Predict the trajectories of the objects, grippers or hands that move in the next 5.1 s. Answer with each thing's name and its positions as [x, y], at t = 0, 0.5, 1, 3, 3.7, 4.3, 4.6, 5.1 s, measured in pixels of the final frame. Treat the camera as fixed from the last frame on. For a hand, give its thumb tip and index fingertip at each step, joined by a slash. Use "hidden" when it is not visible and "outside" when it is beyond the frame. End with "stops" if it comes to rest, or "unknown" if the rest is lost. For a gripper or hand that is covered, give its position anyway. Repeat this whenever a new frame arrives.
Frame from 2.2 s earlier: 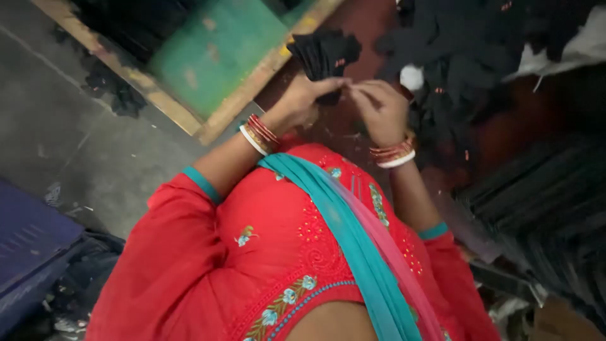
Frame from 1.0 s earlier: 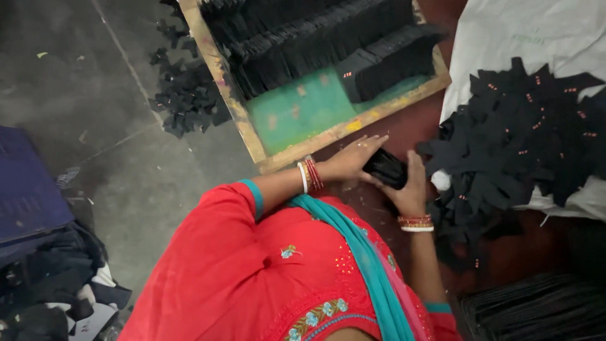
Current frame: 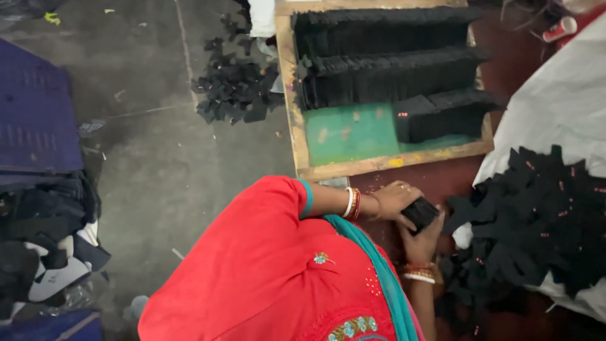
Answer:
stack of black fabric pieces: [419, 214] [417, 212] [420, 206] hidden [432, 159] stops
stack of black fabric pieces: hidden hidden hidden [430, 265] [431, 267] [422, 222] [427, 221] [431, 209]
left hand: [415, 228]/[422, 195] [409, 230]/[421, 198] [393, 215]/[402, 186] unknown
right hand: [402, 221]/[440, 206] [403, 221]/[434, 207] [394, 215]/[408, 204] [428, 270]/[446, 272] [432, 268]/[453, 269] [504, 283]/[528, 289] [500, 277]/[522, 282] [507, 270]/[528, 277]

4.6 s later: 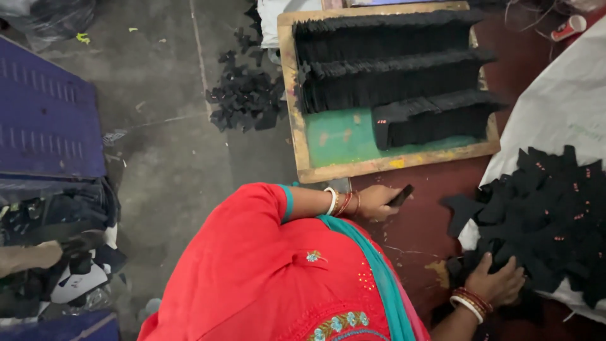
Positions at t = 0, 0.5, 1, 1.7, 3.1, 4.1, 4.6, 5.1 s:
stack of black fabric pieces: [401, 196] [398, 180] [390, 164] [380, 142] [403, 175] [401, 173] [403, 185] [406, 184]
left hand: [398, 208]/[409, 199] [404, 188]/[420, 165] unknown
right hand: [487, 255]/[511, 260] [495, 248]/[517, 254] [498, 256]/[523, 261] [409, 227]/[425, 222] [409, 182]/[430, 179] [426, 199]/[427, 197] [412, 208]/[433, 207] [428, 224]/[433, 223]

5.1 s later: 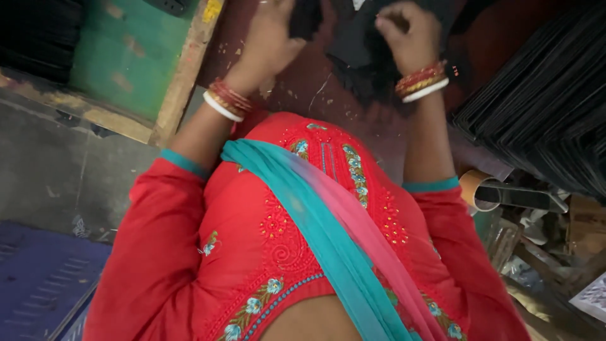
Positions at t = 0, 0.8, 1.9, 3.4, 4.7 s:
stack of black fabric pieces: [305, 19] [279, 36] [255, 6] [280, 33] [253, 23]
left hand: [302, 37]/outside [294, 50]/[298, 54] [273, 27]/outside [291, 48]/[288, 33] [280, 36]/[275, 25]
right hand: [373, 26]/[378, 17] [379, 14]/outside [381, 40]/[384, 33] unknown

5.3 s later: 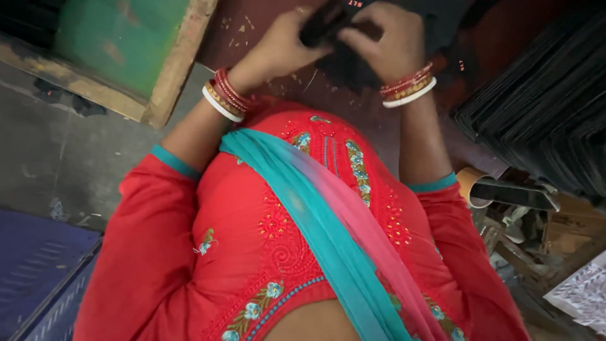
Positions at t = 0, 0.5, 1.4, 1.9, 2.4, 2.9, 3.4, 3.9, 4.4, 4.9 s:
stack of black fabric pieces: [324, 23] [296, 17] [276, 7] [287, 5] [281, 14] [270, 11] [288, 17] [266, 3] [282, 4] [329, 7]
left hand: [327, 60]/[330, 24] [314, 47]/[300, 8] [300, 18]/[289, 5] [311, 26]/outside [291, 44]/[298, 30] [294, 43]/[293, 29] [299, 61]/[291, 42] [295, 26]/[290, 12] [306, 24]/[305, 17] [297, 20]/outside
right hand: [342, 42]/[355, 29] [354, 73]/[352, 57] [355, 76]/[351, 41] [345, 49]/[342, 37] [362, 13]/outside [356, 47]/[355, 18] [392, 7]/outside outside [307, 31]/[314, 14] [318, 34]/outside

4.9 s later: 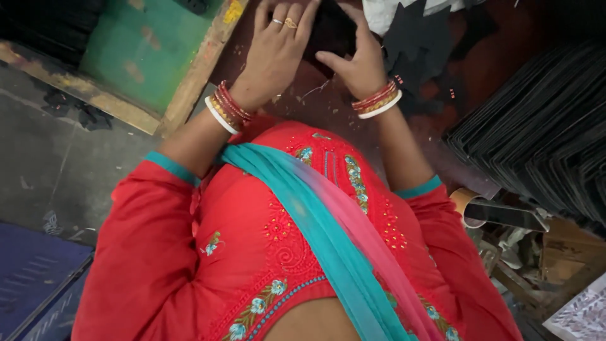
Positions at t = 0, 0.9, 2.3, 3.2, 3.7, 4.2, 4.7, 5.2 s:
stack of black fabric pieces: [330, 33] [329, 33] [300, 30] outside hidden hidden hidden outside
left hand: [301, 44]/[305, 5] [311, 48]/outside [294, 45]/outside unknown
right hand: [320, 57]/[342, 6] [319, 46]/[338, 17] [300, 52]/[309, 9] outside [254, 42]/[254, 17] [370, 87]/[372, 82] [367, 74]/[392, 50] [364, 67]/[380, 53]

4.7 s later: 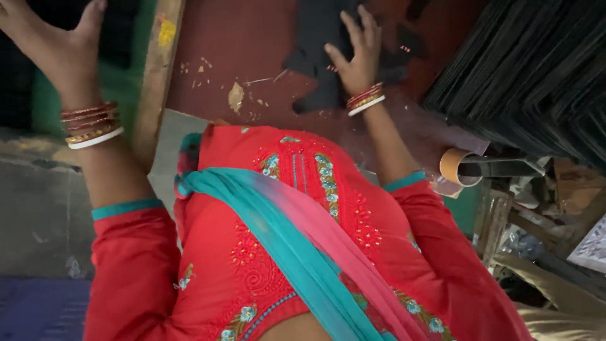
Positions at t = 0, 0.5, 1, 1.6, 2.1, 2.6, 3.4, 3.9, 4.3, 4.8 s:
stack of black fabric pieces: hidden hidden [229, 46] [303, 77] [192, 41] [221, 39] [238, 35] [234, 41] [206, 39] [217, 36]
left hand: [96, 22]/outside [236, 56]/[238, 48] [249, 49]/[257, 47] [313, 94]/[304, 76] [217, 34]/[215, 46] [238, 42]/[241, 51] [256, 43]/[256, 50] [246, 46]/[254, 59] [223, 42]/[232, 52] [234, 42]/[242, 55]
right hand: [327, 47]/[345, 14] [319, 42]/[331, 21] [316, 61]/[315, 37] [322, 72]/[324, 60] [331, 81]/[333, 73] [321, 35]/[313, 17] [268, 69]/[263, 59] [266, 63]/[270, 52] [287, 31]/[287, 17] [319, 69]/[306, 49]

